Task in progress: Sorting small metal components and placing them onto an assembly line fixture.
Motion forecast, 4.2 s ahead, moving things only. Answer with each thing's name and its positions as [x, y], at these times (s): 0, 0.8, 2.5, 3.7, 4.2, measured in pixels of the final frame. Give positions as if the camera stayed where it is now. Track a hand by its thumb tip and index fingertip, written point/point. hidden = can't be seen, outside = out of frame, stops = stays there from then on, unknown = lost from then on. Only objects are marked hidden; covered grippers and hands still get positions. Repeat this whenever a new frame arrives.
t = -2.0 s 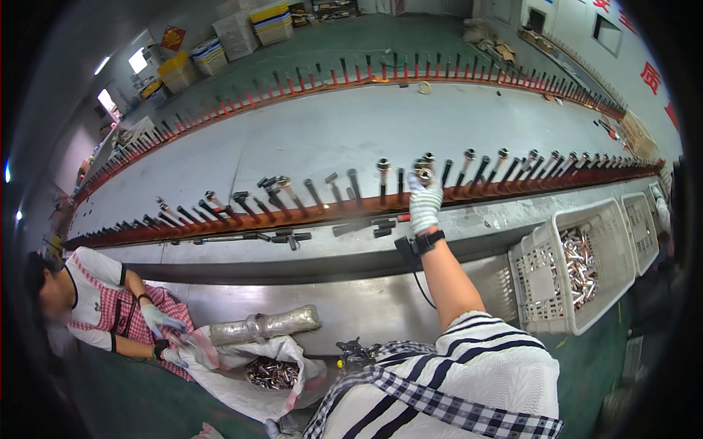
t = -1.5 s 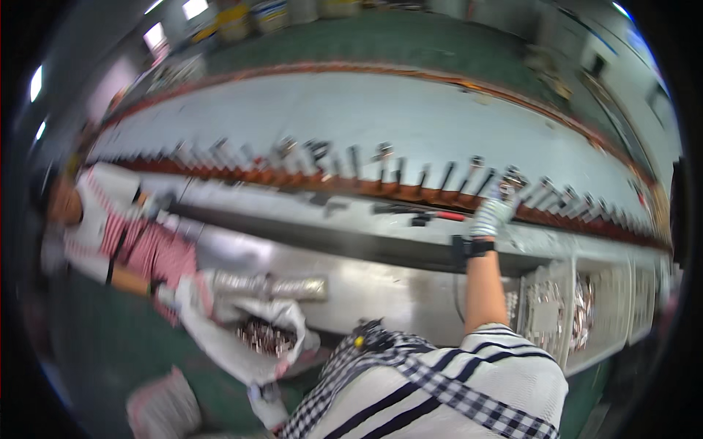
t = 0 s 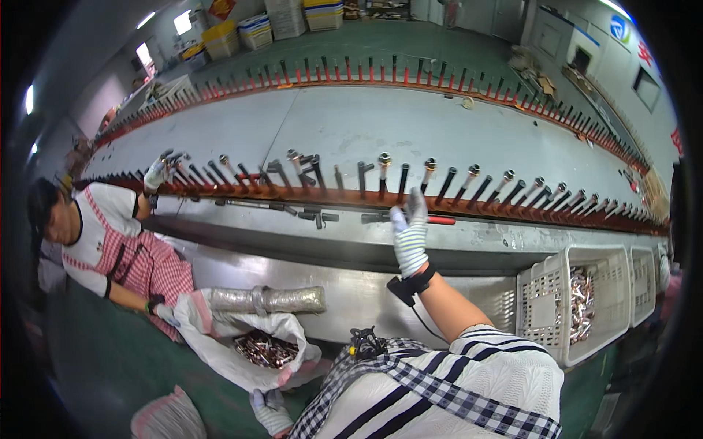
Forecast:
white woven sack of metal parts: [250, 351] [251, 353] [251, 349] [254, 384] [257, 382]
handful of shiny metal fittings: hidden [440, 170] [512, 189] hidden hidden
left hand: [253, 393]/[252, 386] [256, 397]/[266, 391] [263, 402]/[261, 395] [276, 396]/[274, 390] [281, 394]/[280, 388]
right hand: [394, 208]/[412, 189] [431, 169]/[434, 162] [502, 192]/[504, 182] [317, 338]/[304, 332] [322, 327]/[310, 320]

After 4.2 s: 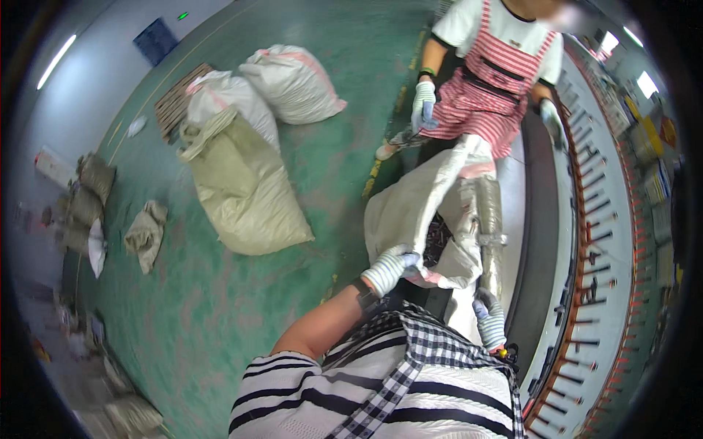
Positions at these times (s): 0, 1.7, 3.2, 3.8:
white woven sack of metal parts: [426, 225] [451, 218] [452, 211] [439, 217]
left hand: [420, 255]/[423, 252] [394, 246]/[401, 239] [394, 228]/[400, 224] [384, 223]/[387, 226]
right hand: [478, 304]/[483, 292] [571, 364]/[583, 362] [527, 260]/[542, 253] [625, 277]/[633, 282]

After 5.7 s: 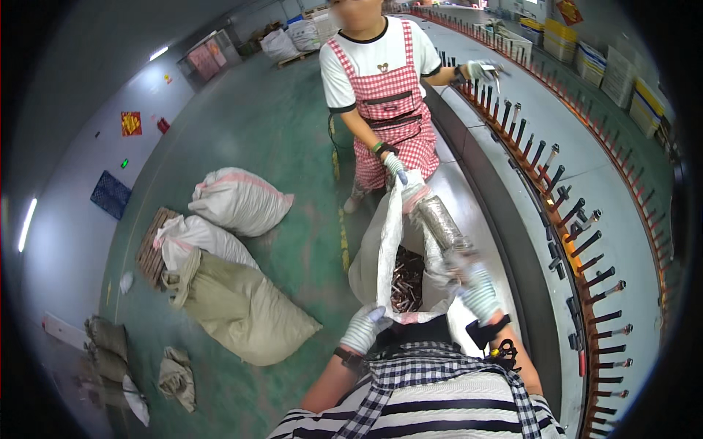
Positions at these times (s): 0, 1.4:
white woven sack of metal parts: [398, 263] [414, 272]
right hand: [468, 291]/[466, 269] [619, 267]/[628, 265]

